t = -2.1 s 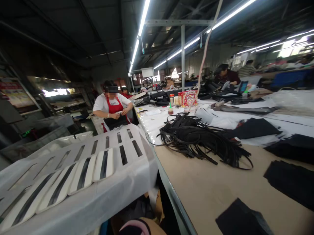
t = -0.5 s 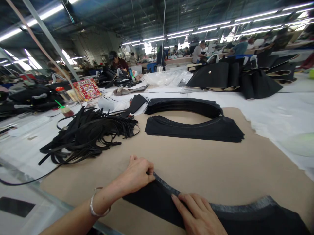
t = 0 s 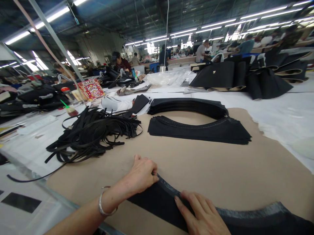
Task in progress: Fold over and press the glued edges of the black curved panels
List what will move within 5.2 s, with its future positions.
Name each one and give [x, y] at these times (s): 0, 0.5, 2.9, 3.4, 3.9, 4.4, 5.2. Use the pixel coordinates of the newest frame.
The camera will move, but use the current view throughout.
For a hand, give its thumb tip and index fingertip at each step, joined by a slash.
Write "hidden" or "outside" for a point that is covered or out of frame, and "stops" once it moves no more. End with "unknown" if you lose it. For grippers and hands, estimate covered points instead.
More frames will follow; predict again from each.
black curved panel: [196, 219] [200, 217] [159, 174] [156, 176] [158, 182] [162, 199] [173, 203]
left hand: [156, 177]/[154, 180] [153, 174]/[151, 170] [143, 176]/[143, 175] [142, 169]/[153, 161] [144, 169]/[149, 168] [146, 166]/[149, 168] [140, 165]/[149, 171]
right hand: [190, 209]/[176, 199] [170, 199]/[161, 186] unknown

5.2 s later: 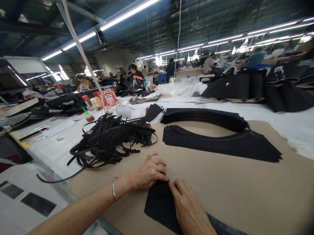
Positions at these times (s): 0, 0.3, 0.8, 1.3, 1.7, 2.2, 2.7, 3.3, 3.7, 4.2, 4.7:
black curved panel: [191, 225] [194, 227] [194, 224] [193, 222] [193, 223] [200, 227] outside outside outside stops
left hand: [159, 176]/[169, 184] [157, 173]/[167, 183] [156, 182]/[164, 183] [155, 183]/[165, 182] [153, 183]/[165, 182] [152, 182]/[164, 183] [167, 185]/[177, 188] [164, 192]/[179, 194] [169, 192]/[183, 194] [173, 194]/[187, 203] [173, 201]/[187, 204]
right hand: [179, 195]/[167, 186] [179, 196]/[167, 184] [180, 197]/[166, 180] [174, 194]/[163, 176] [173, 194]/[161, 175] [175, 194]/[164, 171] [180, 198]/[174, 188] [187, 204]/[182, 200] [192, 207]/[187, 205] [192, 208]/[185, 204] [200, 215]/[192, 216]

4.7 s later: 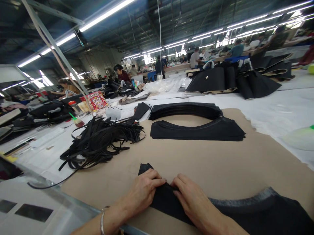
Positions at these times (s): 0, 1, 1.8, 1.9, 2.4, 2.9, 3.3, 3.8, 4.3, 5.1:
black curved panel: [202, 213] [210, 216] [210, 217] [210, 218] [208, 221] [207, 222] [207, 225] [196, 224] [200, 227] [204, 229]
left hand: [156, 184]/[169, 184] [161, 190]/[176, 188] [173, 195]/[186, 194] [177, 198]/[188, 197] [168, 206]/[185, 202] [181, 210]/[194, 202] [181, 215]/[195, 206] [177, 203]/[190, 201] [176, 215]/[194, 206] [192, 221]/[209, 213]
right hand: [178, 191]/[172, 192] [189, 199]/[183, 203] [194, 201]/[188, 206] [194, 201]/[189, 207] [197, 206]/[195, 210] [194, 206]/[195, 211] [209, 212]/[210, 221] [200, 210]/[194, 214] [212, 217]/[212, 225] [224, 223]/[227, 233]

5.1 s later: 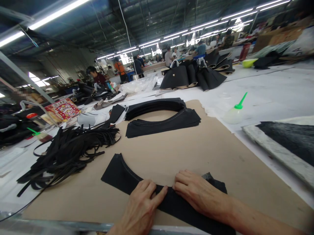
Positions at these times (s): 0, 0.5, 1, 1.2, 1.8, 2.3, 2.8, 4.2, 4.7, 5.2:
black curved panel: [163, 201] [160, 201] [158, 198] [158, 198] [156, 197] [154, 195] [154, 195] [156, 195] [153, 192] [154, 192]
left hand: [155, 198]/[168, 188] [164, 200]/[175, 186] [167, 200]/[179, 187] [165, 201]/[179, 188] [180, 195]/[189, 191] [179, 199]/[190, 184] [180, 198]/[192, 188] [193, 198]/[206, 182] [196, 198]/[209, 182] [197, 196]/[213, 180]
right hand: [177, 191]/[179, 197] [177, 190]/[176, 194] [187, 192]/[187, 194] [190, 191]/[188, 192] [192, 191]/[192, 192] [201, 190]/[200, 191] [207, 188]/[205, 190] [221, 184]/[209, 186] [226, 180]/[213, 180] [233, 185]/[214, 181]

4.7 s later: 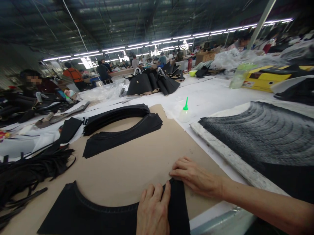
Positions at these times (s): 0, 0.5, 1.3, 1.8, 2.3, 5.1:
black curved panel: [110, 221] [110, 220] [121, 223] [117, 228] [114, 226] [114, 140]
left hand: [159, 204]/[169, 182] [159, 201]/[170, 180] [156, 213]/[162, 196] [122, 216]/[134, 201] [131, 228]/[139, 204] [84, 146]/[81, 146]
right hand: [179, 176]/[170, 179] [183, 180]/[170, 180] [178, 191]/[162, 185] [170, 198]/[151, 192] [161, 205]/[141, 202] [142, 127]/[141, 132]

